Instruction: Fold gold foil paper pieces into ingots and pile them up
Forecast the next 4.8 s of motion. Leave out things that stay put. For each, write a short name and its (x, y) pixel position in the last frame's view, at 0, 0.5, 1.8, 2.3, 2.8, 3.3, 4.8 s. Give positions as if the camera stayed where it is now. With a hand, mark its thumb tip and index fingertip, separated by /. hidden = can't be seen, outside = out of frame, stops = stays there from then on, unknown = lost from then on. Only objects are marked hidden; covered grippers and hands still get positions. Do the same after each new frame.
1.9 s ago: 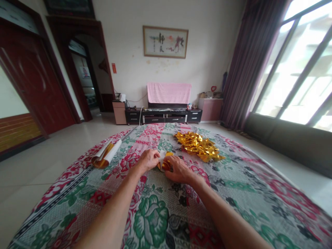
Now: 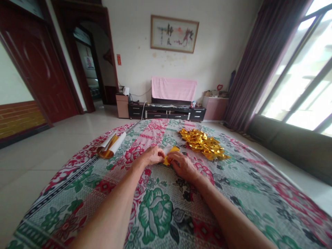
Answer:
right hand: (172, 162)/(166, 161) (176, 156)/(177, 147) (172, 163)/(168, 166) (169, 161)/(167, 163) (168, 158)/(167, 159) stops

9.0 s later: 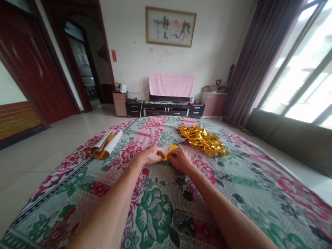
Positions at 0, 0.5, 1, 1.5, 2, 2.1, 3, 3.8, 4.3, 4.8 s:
left hand: (162, 160)/(164, 159) (163, 160)/(164, 159) (161, 160)/(164, 159) (161, 160)/(164, 160) (161, 158)/(164, 159) (162, 159)/(164, 159) (161, 158)/(165, 156) (158, 149)/(158, 150) (158, 150)/(161, 152) (167, 158)/(169, 157)
right hand: (170, 156)/(167, 157) (171, 156)/(167, 156) (169, 157)/(166, 158) (167, 156)/(167, 158) (167, 156)/(167, 158) (166, 156)/(167, 158) (180, 151)/(178, 148) (179, 152)/(177, 147) (176, 156)/(172, 157) (177, 157)/(172, 157)

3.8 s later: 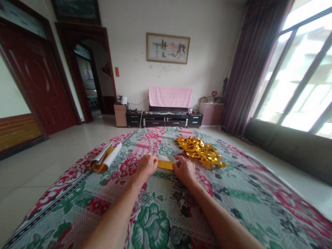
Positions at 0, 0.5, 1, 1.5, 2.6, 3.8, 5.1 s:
left hand: (156, 162)/(157, 162) (156, 163)/(159, 165) (165, 171)/(167, 170) (165, 167)/(167, 169) (166, 169)/(169, 170) (164, 165)/(163, 170) (164, 166)/(163, 169)
right hand: (176, 164)/(175, 159) (174, 169)/(169, 170) (175, 170)/(170, 170) (174, 171)/(169, 166) (177, 168)/(173, 167) (177, 171)/(170, 172) (177, 174)/(168, 172)

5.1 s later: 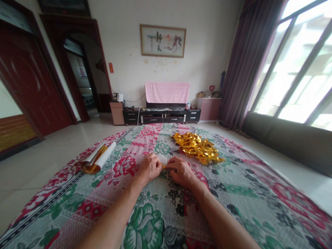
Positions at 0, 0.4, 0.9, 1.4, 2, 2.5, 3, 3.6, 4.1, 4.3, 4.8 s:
right hand: (173, 171)/(163, 170) (178, 166)/(171, 163) (173, 169)/(164, 166) (169, 165)/(165, 169) (174, 167)/(164, 168) (176, 166)/(167, 156) (170, 165)/(165, 166) (168, 165)/(166, 166) stops

